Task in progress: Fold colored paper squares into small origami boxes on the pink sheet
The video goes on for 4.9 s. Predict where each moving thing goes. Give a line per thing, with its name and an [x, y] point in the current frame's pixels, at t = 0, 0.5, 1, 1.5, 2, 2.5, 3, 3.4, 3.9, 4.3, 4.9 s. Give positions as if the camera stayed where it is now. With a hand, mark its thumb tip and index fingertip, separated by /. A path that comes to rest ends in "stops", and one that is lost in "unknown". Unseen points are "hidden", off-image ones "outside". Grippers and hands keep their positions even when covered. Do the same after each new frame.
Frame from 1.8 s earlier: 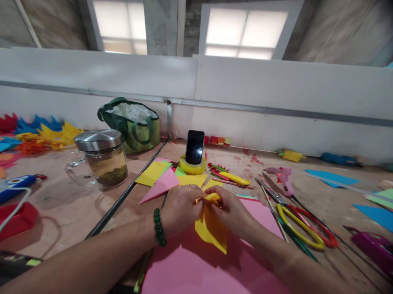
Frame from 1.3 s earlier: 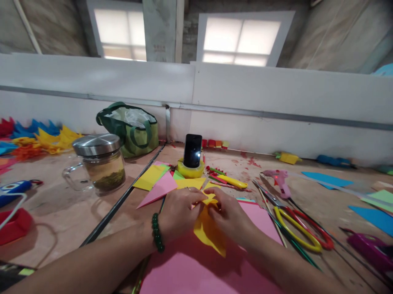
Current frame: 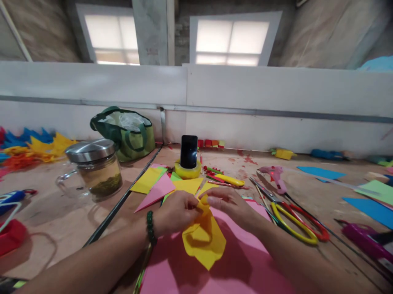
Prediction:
yellow folded origami paper: [204, 234] [207, 223] [205, 237] [205, 237] [205, 237] [204, 237] [204, 234] [203, 231] [204, 230] [204, 231] [200, 221]
left hand: [199, 212]/[198, 220] [194, 210]/[199, 220] [195, 211]/[195, 223] [193, 214]/[198, 220] [195, 210]/[197, 219] [195, 211]/[198, 218] [205, 223]/[207, 186] [209, 225]/[210, 185] [200, 184]/[225, 196] [200, 182]/[225, 198] [197, 183]/[217, 193]
right hand: [206, 202]/[203, 209] [209, 207]/[204, 210] [201, 210]/[203, 211] [205, 209]/[202, 212] [203, 207]/[203, 208] [206, 207]/[205, 211] [208, 201]/[207, 208] [210, 200]/[204, 202] [214, 202]/[202, 199] [212, 206]/[199, 202] [213, 200]/[204, 197]

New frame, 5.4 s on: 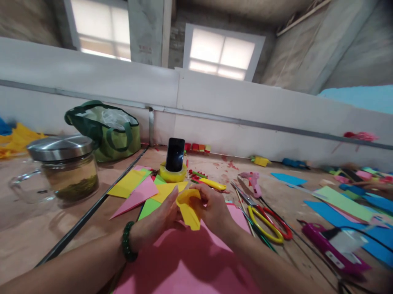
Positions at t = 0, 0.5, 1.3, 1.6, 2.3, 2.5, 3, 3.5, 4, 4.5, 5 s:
yellow folded origami paper: [189, 207] [200, 193] [192, 192] [182, 190] [185, 208] [188, 206] [187, 214] [190, 203] [191, 204] stops
left hand: [178, 187]/[200, 197] [188, 202]/[185, 183] [191, 212]/[184, 182] [178, 200]/[180, 195] [171, 211]/[184, 197] [174, 207]/[183, 205] [173, 211]/[188, 208] [179, 204]/[189, 187] [180, 206]/[185, 192] [177, 206]/[187, 205] [177, 207]/[182, 206]
right hand: [193, 201]/[188, 194] [195, 189]/[195, 187] [189, 194]/[185, 203] [177, 209]/[181, 224] [191, 197]/[191, 192] [192, 198]/[192, 198] [196, 204]/[186, 204] [205, 202]/[197, 204] [206, 203]/[199, 205] [199, 206]/[195, 204] [200, 204]/[197, 208]

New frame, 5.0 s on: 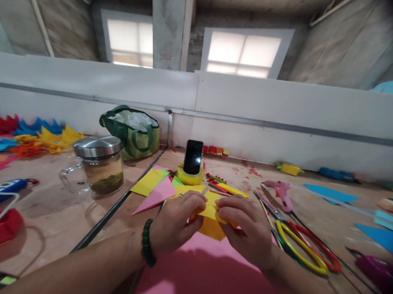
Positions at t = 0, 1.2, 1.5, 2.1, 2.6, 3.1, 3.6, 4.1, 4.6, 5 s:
left hand: [197, 213]/[204, 213] [194, 212]/[200, 216] [193, 212]/[199, 216] [190, 211]/[197, 205] [198, 208]/[204, 203] [199, 213]/[206, 208] [196, 215]/[202, 218] stops
right hand: [223, 213]/[220, 217] [223, 212]/[216, 210] [220, 217]/[214, 210] [218, 213]/[212, 209] [224, 213]/[214, 216] [222, 219]/[211, 219] [223, 217]/[212, 213] [224, 216]/[211, 212] [227, 214]/[216, 211] [212, 210]/[209, 216]

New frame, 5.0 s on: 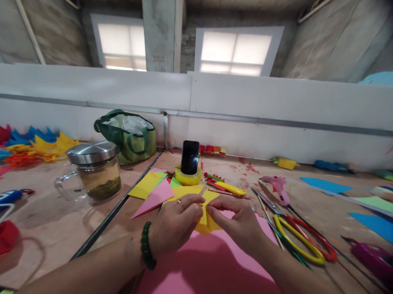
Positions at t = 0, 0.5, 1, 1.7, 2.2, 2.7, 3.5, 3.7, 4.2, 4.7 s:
left hand: [196, 212]/[199, 219] [193, 219]/[197, 221] [189, 215]/[195, 212] [195, 221]/[203, 208] [192, 222]/[201, 217] [194, 219]/[199, 211] [199, 219]/[203, 217] [198, 215]/[202, 214] [195, 219]/[203, 216] [195, 215]/[199, 218]
right hand: [209, 209]/[207, 215] [210, 214]/[204, 216] [204, 223]/[198, 214] [210, 213]/[202, 194] [210, 211]/[200, 194] [206, 218]/[202, 195] [210, 213]/[200, 188] [210, 213]/[202, 185] [212, 216]/[200, 189] [208, 208]/[203, 188]

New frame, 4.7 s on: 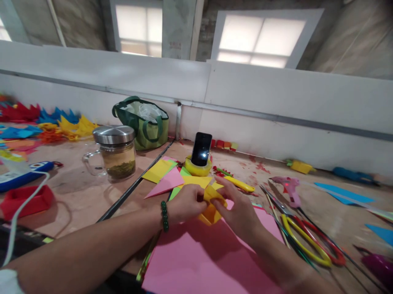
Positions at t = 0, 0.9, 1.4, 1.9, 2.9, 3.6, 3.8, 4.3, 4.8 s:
yellow folded origami paper: [212, 204] [211, 196] [214, 200] [212, 196] [211, 198] [210, 197] [208, 197] [205, 196] [205, 202]
left hand: [205, 203]/[208, 206] [207, 197]/[214, 191] [207, 198]/[210, 200] [204, 195]/[210, 197] [206, 199]/[211, 196] [206, 198]/[212, 195] [204, 199]/[211, 195] [202, 198]/[207, 198] [199, 203]/[203, 205]
right hand: [218, 198]/[215, 179] [217, 194]/[214, 191] [219, 192]/[217, 196] [221, 195]/[222, 193] [219, 197]/[216, 191] [219, 197]/[215, 195] [216, 198]/[212, 196] [214, 208]/[206, 199] [214, 209]/[207, 208]

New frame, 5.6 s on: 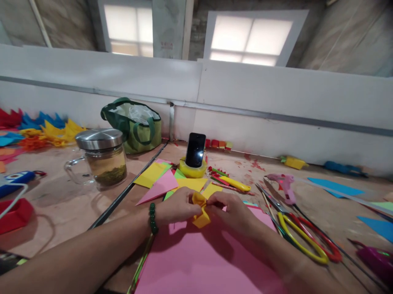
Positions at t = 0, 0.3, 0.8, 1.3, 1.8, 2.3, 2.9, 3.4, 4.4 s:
yellow folded origami paper: [200, 210] [200, 206] [203, 201] [202, 199] [200, 199] [202, 203] [201, 211] [203, 218] [203, 215]
left hand: [198, 212]/[202, 214] [198, 205]/[205, 204] [204, 197]/[208, 197] [202, 196]/[201, 193] [202, 194]/[208, 194] [204, 198]/[202, 195] [201, 213]/[201, 214] [204, 215]/[202, 217] [204, 209]/[202, 219]
right hand: [209, 207]/[206, 210] [209, 201]/[207, 204] [213, 198]/[206, 201] [204, 212]/[203, 193] [207, 206]/[205, 192] [211, 201]/[208, 195] [208, 203]/[204, 204] [207, 208]/[208, 210] [205, 205]/[204, 203]

